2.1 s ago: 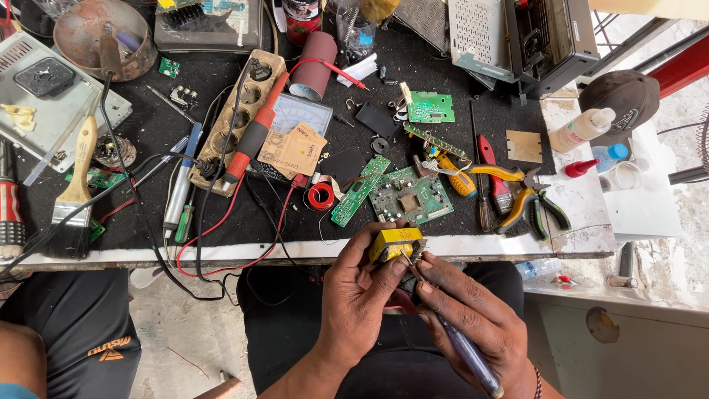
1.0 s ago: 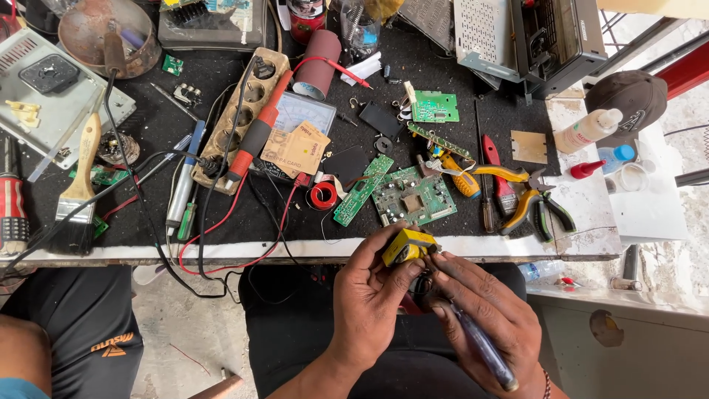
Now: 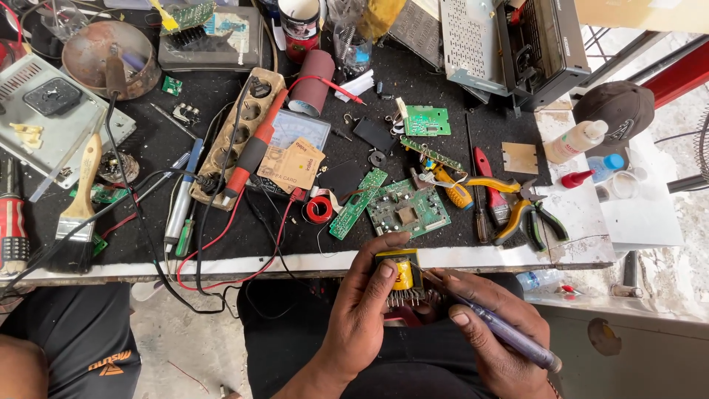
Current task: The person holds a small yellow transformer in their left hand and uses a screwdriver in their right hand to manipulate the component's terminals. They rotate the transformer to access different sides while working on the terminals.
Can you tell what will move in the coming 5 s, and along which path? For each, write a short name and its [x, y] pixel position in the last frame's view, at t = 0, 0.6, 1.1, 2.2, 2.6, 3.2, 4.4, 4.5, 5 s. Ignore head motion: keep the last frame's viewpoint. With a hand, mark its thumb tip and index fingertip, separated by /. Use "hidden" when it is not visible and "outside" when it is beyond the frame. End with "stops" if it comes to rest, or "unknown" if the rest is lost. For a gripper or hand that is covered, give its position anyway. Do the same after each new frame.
small yellow transformer: [401, 275] [394, 279] [397, 299] [392, 307] [391, 310] [395, 315] [383, 303] stops
screwdriver with translucent purple handle: [485, 316] [473, 326] [491, 334] [499, 309] [501, 317] [499, 312] [485, 310] [484, 310] [488, 324]
left hand: [385, 264]/[408, 241] [382, 262]/[406, 255] [383, 267]/[413, 282] [386, 257]/[423, 302] [384, 263]/[420, 289] [394, 266]/[412, 285] [387, 249]/[403, 298] [386, 251]/[402, 300] [380, 251]/[402, 294]
right hand: [454, 311]/[448, 281] [441, 318]/[432, 287] [437, 315]/[432, 299] [451, 325]/[446, 303] [447, 330]/[442, 312] [445, 342]/[434, 326] [428, 328]/[424, 314] [427, 329]/[423, 315] [430, 327]/[429, 314]

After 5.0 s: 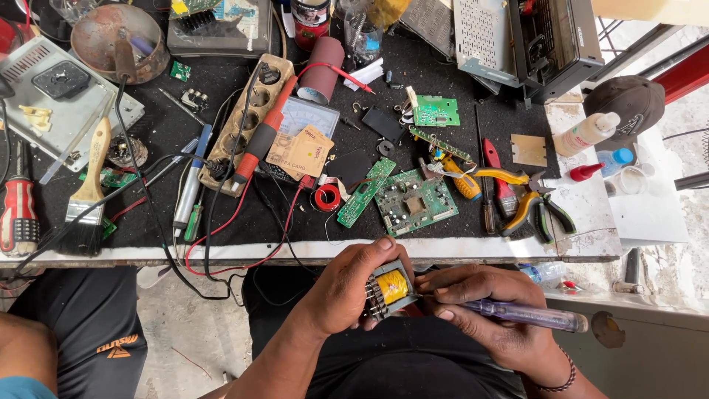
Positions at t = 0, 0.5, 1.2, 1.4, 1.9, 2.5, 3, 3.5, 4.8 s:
small yellow transformer: [390, 288] [392, 293] [393, 293] [393, 291] [396, 297] [393, 287] [395, 290] [405, 293] [402, 253]
screwdriver with translucent purple handle: [498, 310] [497, 307] [498, 312] [498, 311] [500, 309] [495, 304] [494, 303] [473, 304] [485, 329]
left hand: [389, 237]/[411, 281] [392, 240]/[411, 288] [391, 240]/[415, 289] [390, 240]/[415, 290] [400, 242]/[419, 290] [393, 235]/[416, 283] [394, 236]/[418, 284] [405, 233]/[437, 260] [368, 242]/[403, 220]
right hand: [439, 312]/[439, 300] [438, 317]/[434, 303] [444, 318]/[443, 300] [444, 317]/[442, 299] [442, 329]/[438, 312] [443, 312]/[438, 294] [440, 318]/[433, 303] [415, 335]/[424, 287] [440, 312]/[444, 292]

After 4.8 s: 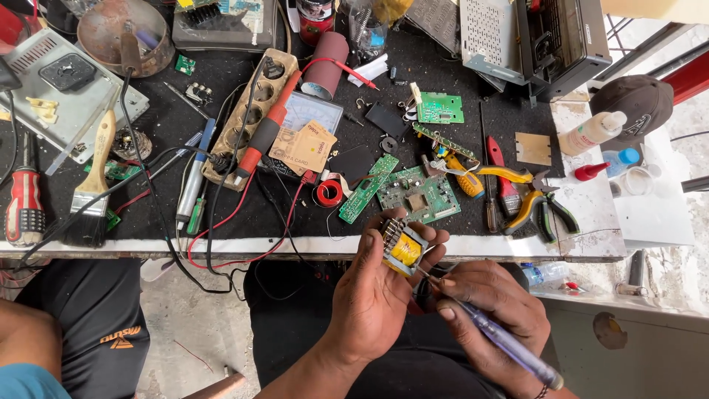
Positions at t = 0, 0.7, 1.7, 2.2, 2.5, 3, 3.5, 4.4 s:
screwdriver with translucent purple handle: [485, 325] [461, 326] [481, 318] [475, 337] [479, 343] [469, 339] [482, 316] [459, 337]
left hand: [370, 236]/[405, 214] [372, 230]/[403, 208] [381, 232]/[411, 213] [383, 239]/[413, 217] [384, 245]/[414, 221] [386, 250]/[410, 224] [384, 248]/[409, 226] [377, 235]/[404, 212]
right hand: [440, 307]/[445, 287] [428, 306]/[425, 286] [436, 304]/[433, 291] [442, 323]/[427, 303] [447, 330]/[428, 307] [440, 331]/[416, 303] [444, 311]/[424, 305] [430, 319]/[412, 290]

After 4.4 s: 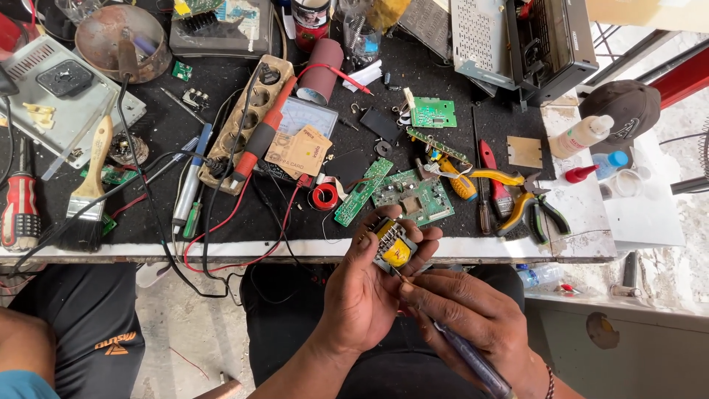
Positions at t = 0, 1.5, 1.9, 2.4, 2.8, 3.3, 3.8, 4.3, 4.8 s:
small yellow transformer: [393, 247] [420, 254] [406, 252] [410, 248] [411, 245] [407, 248] [399, 246] [397, 249] [394, 252]
screwdriver with translucent purple handle: [451, 336] [494, 277] [519, 287] [496, 300] [494, 306] [483, 318] [469, 325] [463, 337] [463, 334]
left hand: [370, 236]/[397, 214] [412, 259]/[427, 232] [387, 241]/[406, 243] [389, 244]/[417, 228] [391, 250]/[397, 236] [395, 268]/[408, 214] [394, 274]/[397, 223] [408, 274]/[398, 221] [409, 276]/[395, 223]
right hand: [423, 319]/[405, 290] [439, 269]/[450, 242] [489, 267]/[466, 246] [459, 286]/[450, 265] [457, 291]/[451, 268] [444, 306]/[437, 279] [436, 312]/[428, 283] [437, 319]/[425, 291] [437, 320]/[427, 290]

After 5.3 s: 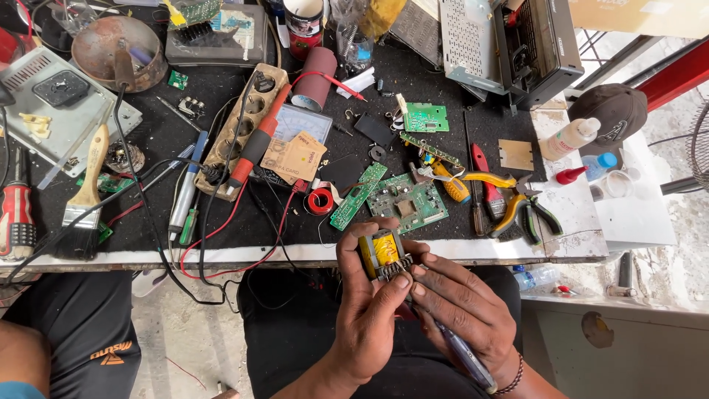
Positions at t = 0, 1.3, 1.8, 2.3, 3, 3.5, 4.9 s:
small yellow transformer: [384, 253] [386, 245] [383, 245] [365, 243] [368, 251] [373, 255] [374, 253]
screwdriver with translucent purple handle: [448, 332] [458, 317] [455, 314] [430, 314] [429, 313] [425, 304] [433, 303]
left hand: [400, 276]/[381, 229] [405, 267]/[384, 219] [390, 271]/[370, 207] [379, 261]/[352, 205] [387, 261]/[375, 227] [393, 267]/[383, 229] [391, 277]/[380, 233]
right hand: [416, 309]/[413, 289] [427, 308]/[425, 286] [454, 326]/[447, 294] [440, 382]/[421, 284] [444, 334]/[412, 283] [427, 309]/[407, 275] [428, 309]/[420, 272]

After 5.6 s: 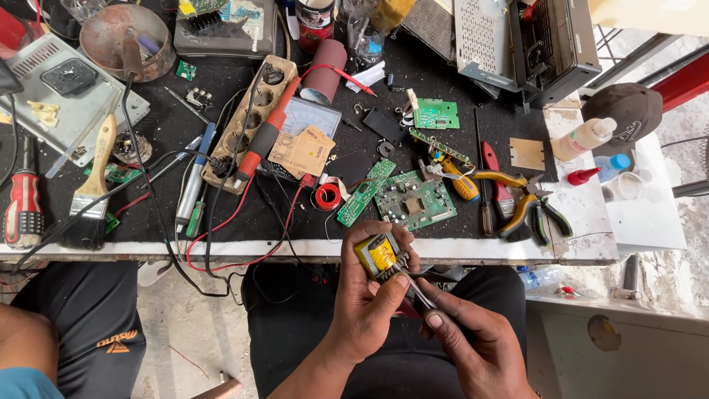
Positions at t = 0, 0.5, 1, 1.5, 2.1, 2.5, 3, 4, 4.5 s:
left hand: [403, 273]/[389, 235] [403, 274]/[394, 238] [407, 275]/[400, 234] [413, 275]/[402, 231] [410, 272]/[400, 229] [414, 274]/[404, 233] [416, 284]/[393, 237] [416, 287]/[396, 238] [414, 283]/[400, 244]
right hand: [433, 318]/[423, 280] [432, 315]/[419, 279] [428, 316]/[419, 281] [427, 314]/[425, 278] [435, 306]/[408, 272] [439, 307]/[413, 277] [440, 310]/[427, 277] [436, 317]/[418, 288] [429, 316]/[418, 282]

